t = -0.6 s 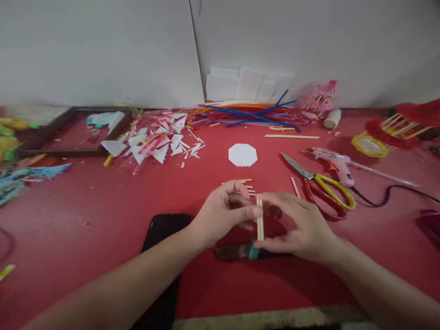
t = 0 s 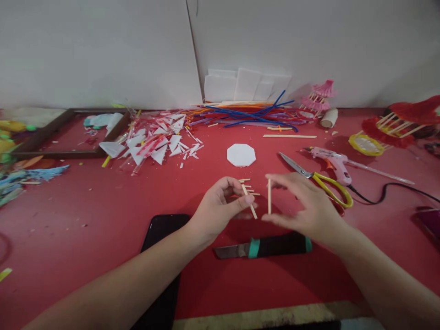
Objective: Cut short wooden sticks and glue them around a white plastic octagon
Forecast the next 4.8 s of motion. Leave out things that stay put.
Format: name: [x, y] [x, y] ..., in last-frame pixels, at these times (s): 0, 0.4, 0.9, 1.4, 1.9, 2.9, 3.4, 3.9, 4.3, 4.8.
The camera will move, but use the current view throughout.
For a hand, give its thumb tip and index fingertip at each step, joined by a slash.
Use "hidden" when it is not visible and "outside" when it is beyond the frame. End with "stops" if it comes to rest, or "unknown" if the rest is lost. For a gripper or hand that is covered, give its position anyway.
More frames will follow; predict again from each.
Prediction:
short wooden stick: [269, 196] [282, 188] stops
short wooden stick: [250, 202] [231, 184] [240, 189] [256, 215] [252, 207] [252, 205] [252, 206] [253, 208] [255, 214] [244, 227]
short wooden stick: [253, 193] [253, 193] [250, 202] [260, 215] [256, 208] [255, 206] [255, 206] [256, 208] [269, 199] [255, 209]
left hand: [258, 197]/[240, 193] [237, 178]/[234, 174] [245, 184]/[244, 182] [267, 212]/[259, 205] [262, 203]/[248, 191] [260, 202]/[246, 192] [261, 203]/[246, 190] [261, 206]/[247, 192] [251, 222]/[255, 213] [260, 202]/[255, 207]
right hand: [263, 213]/[265, 179] [289, 201]/[279, 179] [262, 197]/[261, 202] [265, 196]/[263, 197] [252, 230]/[252, 185] [256, 221]/[249, 187] [251, 228]/[252, 183] [251, 227]/[251, 190] [263, 220]/[265, 178] [255, 229]/[251, 188]

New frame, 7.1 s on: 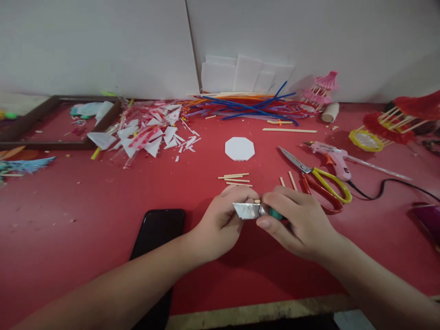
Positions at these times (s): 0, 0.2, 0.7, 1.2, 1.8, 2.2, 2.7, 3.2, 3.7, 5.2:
utility knife with black and green handle: [275, 213] [276, 212] [276, 212] [276, 212] [277, 213] [280, 217] [279, 204] [294, 183] [275, 205] [274, 210]
short wooden stick: [256, 202] [257, 201] [256, 201] [256, 200] [256, 201] [255, 209] [251, 197] [247, 186] [252, 192] [254, 194]
left hand: [255, 208]/[256, 218] [253, 207]/[255, 218] [251, 207]/[257, 216] [252, 207]/[256, 215] [252, 207]/[254, 217] [247, 216]/[250, 227] [251, 197]/[248, 209] [249, 182]/[248, 199] [251, 198]/[253, 201] [257, 194]/[252, 200]
right hand: [256, 221]/[265, 215] [257, 219]/[266, 215] [257, 219]/[267, 216] [257, 218]/[266, 214] [257, 219]/[267, 217] [259, 226]/[274, 224] [253, 208]/[265, 208] [277, 180]/[285, 192] [256, 207]/[263, 208] [256, 216]/[268, 216]

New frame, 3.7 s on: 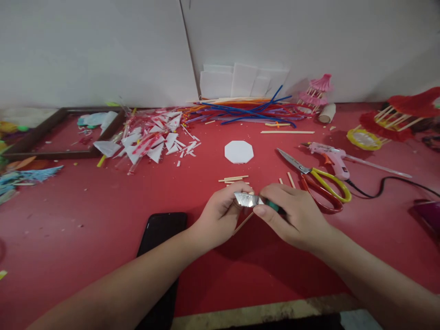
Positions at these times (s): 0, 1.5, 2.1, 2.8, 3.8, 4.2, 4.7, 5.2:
utility knife with black and green handle: [273, 205] [273, 211] [275, 208] [278, 216] [277, 210] [278, 213] [282, 198] [277, 205]
short wooden stick: [251, 193] [253, 195] [254, 199] [254, 208] [254, 199] [254, 203] [248, 194] [251, 193]
left hand: [250, 199]/[252, 203] [255, 195]/[251, 202] [259, 204]/[252, 208] [259, 207]/[248, 217] [261, 202]/[252, 206] [256, 202]/[251, 212] [254, 196]/[246, 198] [252, 193]/[250, 197]
right hand: [255, 208]/[263, 209] [255, 216]/[267, 216] [258, 214]/[267, 214] [257, 225]/[271, 225] [257, 215]/[267, 216] [257, 221]/[266, 220] [266, 200]/[273, 206] [255, 210]/[266, 205]

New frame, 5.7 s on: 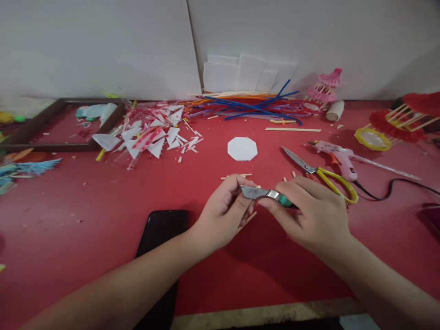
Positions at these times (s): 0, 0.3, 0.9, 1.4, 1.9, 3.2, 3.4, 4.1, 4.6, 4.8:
utility knife with black and green handle: [285, 200] [302, 185] [281, 210] stops
short wooden stick: [258, 187] [253, 190] [258, 197] [258, 198] [258, 199] [258, 201] [253, 193] [259, 197] stops
left hand: [262, 188]/[252, 197] [259, 186]/[249, 196] [270, 202]/[256, 201] [269, 203]/[257, 202] [269, 207]/[257, 202] [266, 208]/[254, 204] [262, 195]/[258, 200] [262, 201]/[263, 210] [264, 205]/[262, 204] [267, 207]/[263, 205]
right hand: [263, 201]/[275, 198] [278, 183]/[289, 185] [261, 213]/[270, 212] [261, 214]/[272, 216] [262, 214]/[272, 216] [265, 218]/[275, 219] [265, 217]/[274, 217] [263, 215]/[274, 214] [264, 215]/[274, 216] [264, 216]/[275, 218]

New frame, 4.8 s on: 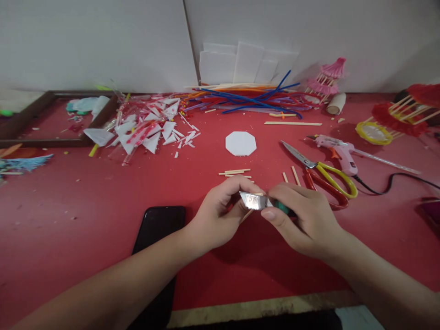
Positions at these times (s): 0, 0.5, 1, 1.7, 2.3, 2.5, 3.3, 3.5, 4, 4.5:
utility knife with black and green handle: [282, 207] [284, 212] [292, 189] [298, 188] [286, 207] [288, 215] [284, 201] [276, 206] stops
short wooden stick: [258, 194] [259, 200] [271, 232] [248, 184] [248, 195] [254, 193] [253, 189] [254, 191] stops
left hand: [265, 203]/[261, 201] [266, 205]/[260, 210] [267, 220]/[271, 240] [254, 185]/[255, 180] [248, 177]/[237, 178] [251, 182]/[239, 182] [250, 199]/[255, 199] [247, 199]/[256, 201] [255, 197]/[259, 200] [253, 198]/[258, 199]
right hand: [262, 212]/[273, 213] [263, 218]/[273, 219] [280, 192]/[288, 200] [277, 190]/[284, 189] [256, 213]/[267, 199] [263, 205]/[267, 205] [270, 212]/[266, 196] [258, 213]/[262, 205] [263, 210]/[264, 202] [263, 211]/[265, 205]

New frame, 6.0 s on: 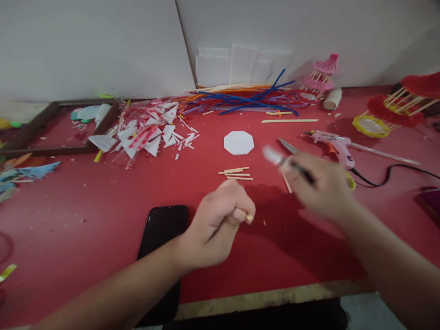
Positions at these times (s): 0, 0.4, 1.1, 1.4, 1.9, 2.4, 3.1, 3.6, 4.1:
utility knife with black and green handle: [298, 170] [283, 188] [275, 201] [273, 202] [274, 201] [275, 201] [283, 185] [274, 201] [274, 204]
short wooden stick: [248, 218] [243, 185] [250, 190] [251, 191] [252, 190] [252, 191] [245, 183] [252, 190] [255, 192]
left hand: [250, 206]/[248, 223] [242, 181]/[245, 193] [251, 193]/[248, 203] [247, 188]/[251, 198] [245, 193]/[253, 196] [249, 194]/[252, 200] [248, 182]/[246, 189] [255, 192]/[252, 199] [254, 190]/[253, 202]
right hand: [285, 174]/[291, 183] [266, 191]/[270, 191] [256, 208]/[267, 207] [254, 208]/[266, 208] [255, 207]/[264, 207] [255, 209]/[266, 209] [265, 189]/[274, 195] [255, 207]/[270, 209] [255, 211]/[271, 212]

